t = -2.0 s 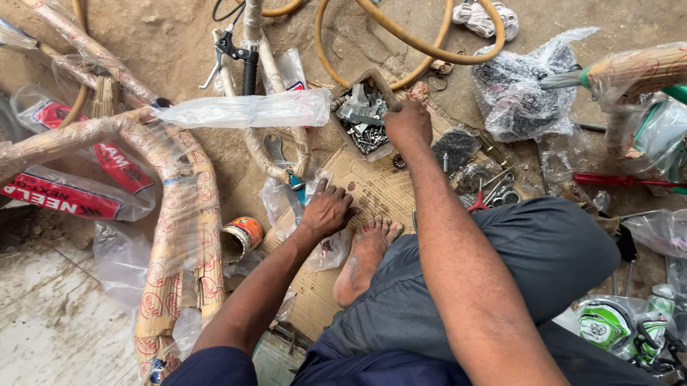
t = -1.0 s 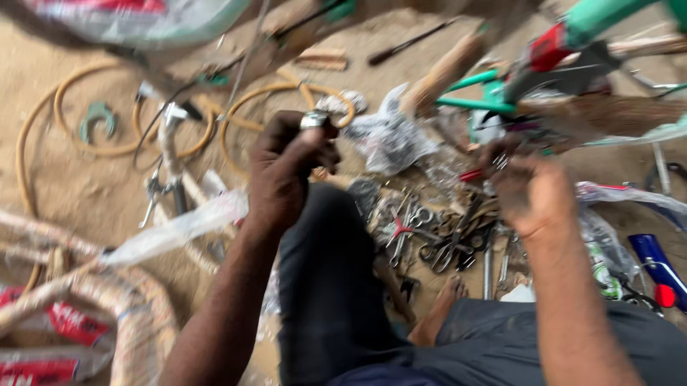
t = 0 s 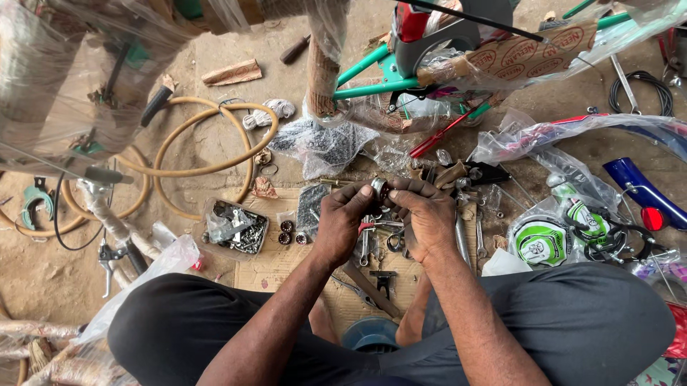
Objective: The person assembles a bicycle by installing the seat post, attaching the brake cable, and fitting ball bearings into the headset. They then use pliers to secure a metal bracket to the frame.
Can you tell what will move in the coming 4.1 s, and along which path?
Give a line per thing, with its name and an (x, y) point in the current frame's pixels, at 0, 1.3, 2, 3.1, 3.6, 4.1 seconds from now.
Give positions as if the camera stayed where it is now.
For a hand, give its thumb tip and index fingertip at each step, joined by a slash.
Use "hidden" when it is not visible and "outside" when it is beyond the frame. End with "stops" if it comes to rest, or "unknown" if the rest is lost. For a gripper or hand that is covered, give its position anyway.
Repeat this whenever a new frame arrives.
silver bearing cup: (380, 188) (347, 175) (361, 187) (355, 185) (363, 188) (363, 186)
left hand: (367, 187)/(380, 187) (335, 167)/(343, 177) (345, 177)/(354, 183) (341, 172)/(352, 186) (354, 176)/(358, 193) (351, 176)/(359, 187)
right hand: (395, 195)/(397, 185) (389, 188)/(388, 180) (379, 190)/(380, 181) (382, 192)/(380, 183) (377, 192)/(381, 182) (370, 196)/(376, 184)

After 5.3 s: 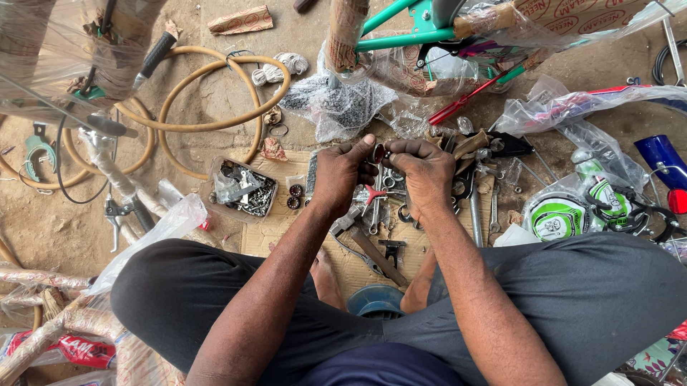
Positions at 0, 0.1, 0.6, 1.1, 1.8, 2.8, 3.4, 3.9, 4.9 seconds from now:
silver bearing cup: (379, 153) (379, 153) (379, 156) (374, 157) (373, 158) (587, 168) (642, 151) (542, 118) (447, 89)
black metal bracket plate: hidden hidden hidden hidden hidden (460, 178) (488, 174) (469, 175) outside
left hand: (370, 136)/(374, 156) (371, 137)/(374, 157) (372, 139)/(374, 159) (367, 134)/(372, 155) (364, 135)/(373, 156) (465, 198)/(459, 199) (479, 182)/(474, 186) (455, 177)/(443, 181) outside
right hand: (395, 157)/(395, 149) (393, 158)/(395, 149) (394, 156)/(394, 148) (380, 157)/(387, 151) (384, 166)/(387, 147) (621, 164)/(595, 160) (683, 153)/(660, 138) (530, 109)/(528, 105) (465, 66)/(467, 67)

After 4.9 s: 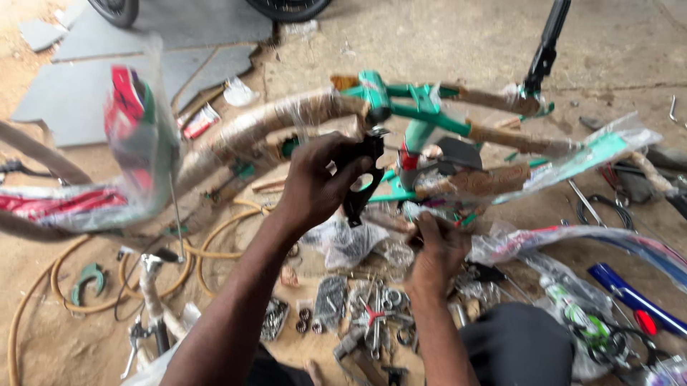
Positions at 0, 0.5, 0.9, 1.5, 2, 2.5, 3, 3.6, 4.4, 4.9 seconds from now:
silver bearing cup: (415, 232) (412, 221) (413, 204) hidden hidden (397, 140) (398, 140) (395, 147) (388, 140) (395, 148)
black metal bracket plate: (363, 177) (381, 124) (386, 122) (400, 113) (391, 124) stops
left hand: (365, 164)/(358, 152) (386, 114)/(375, 97) (389, 113)/(373, 101) (402, 116)/(389, 105) (402, 109)/(391, 106) (401, 109)/(393, 109) (400, 111)/(395, 109) stops
right hand: (424, 219)/(426, 219) (409, 233)/(421, 211) (401, 214)/(423, 190) (390, 153)/(409, 130) (394, 143)/(406, 140) (387, 144)/(413, 130) (390, 145)/(413, 132) (398, 150)/(415, 142) (385, 141)/(403, 134) (399, 147)/(417, 144)

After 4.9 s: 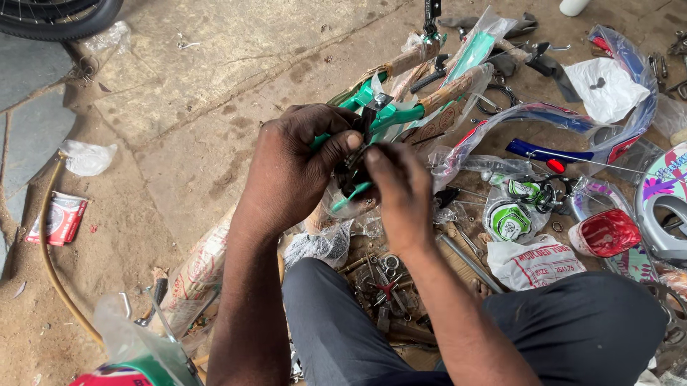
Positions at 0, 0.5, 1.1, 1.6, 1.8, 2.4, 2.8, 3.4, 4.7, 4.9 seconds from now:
right hand: (363, 162)/(372, 147) (360, 148)/(363, 144) (363, 154)/(372, 148) (354, 162)/(359, 150) (367, 148)/(368, 139) (366, 149)/(367, 145) (367, 152)/(370, 146) (371, 155)/(363, 152) (362, 149)/(368, 147) (352, 165)/(363, 154)

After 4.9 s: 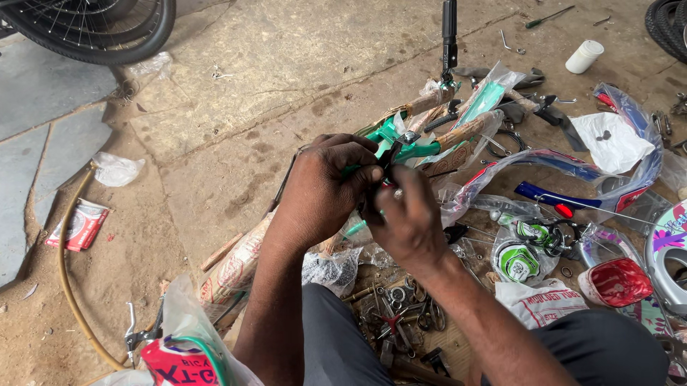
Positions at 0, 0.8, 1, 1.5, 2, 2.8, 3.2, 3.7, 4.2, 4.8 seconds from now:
black metal bracket plate: (382, 174) (379, 171) (380, 176) (379, 175) (376, 183) (345, 210) stops
left hand: (378, 174)/(372, 163) (378, 171)/(374, 160) (380, 174)/(374, 164) (377, 175)/(373, 164) (375, 172)/(371, 161) (329, 164)/(309, 162) (300, 229)/(301, 236) (362, 349)/(359, 334) (373, 310)/(358, 298) (378, 292)/(366, 281)
right hand: (373, 193)/(384, 184) (376, 191)/(382, 188) (378, 189)/(394, 176) (372, 192)/(384, 180) (364, 198)/(382, 177) (363, 246)/(360, 239) (350, 253)/(352, 247) (384, 289)/(363, 280) (405, 266)/(386, 249) (436, 226)/(424, 206)

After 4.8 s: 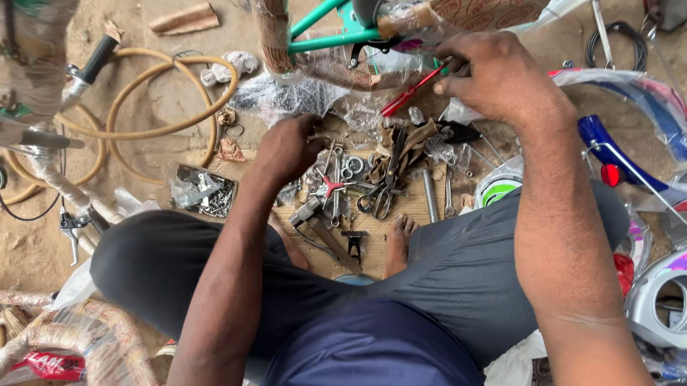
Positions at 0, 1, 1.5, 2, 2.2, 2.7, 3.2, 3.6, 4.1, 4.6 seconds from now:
dirty brown rag: (399, 152) (404, 157) (376, 179) (378, 166) (373, 182) (366, 178) stops
flat grey spanner: hidden hidden hidden hidden hidden hidden hidden (427, 119) (439, 61) (431, 7)
crumpled clear plastic bag: hidden hidden hidden hidden hidden hidden (431, 149) (430, 156) (389, 107) (382, 129)
left hand: (326, 141)/(322, 124) (348, 143)/(345, 131) (357, 173)/(359, 156) (353, 115)/(344, 83) (357, 131)/(352, 106) (352, 142)/(348, 118) (353, 150)/(350, 129) (354, 146)/(348, 120) (399, 143)/(390, 144) (341, 127)/(343, 127)
right hand: (437, 92)/(440, 56) (427, 138)/(425, 130) (366, 171)/(370, 168) (386, 123)/(398, 112) (343, 182)/(358, 174) (392, 153)/(389, 137) (405, 149)/(393, 130) (425, 120)/(429, 109) (427, 63)/(443, 29) (407, 132)/(403, 123)

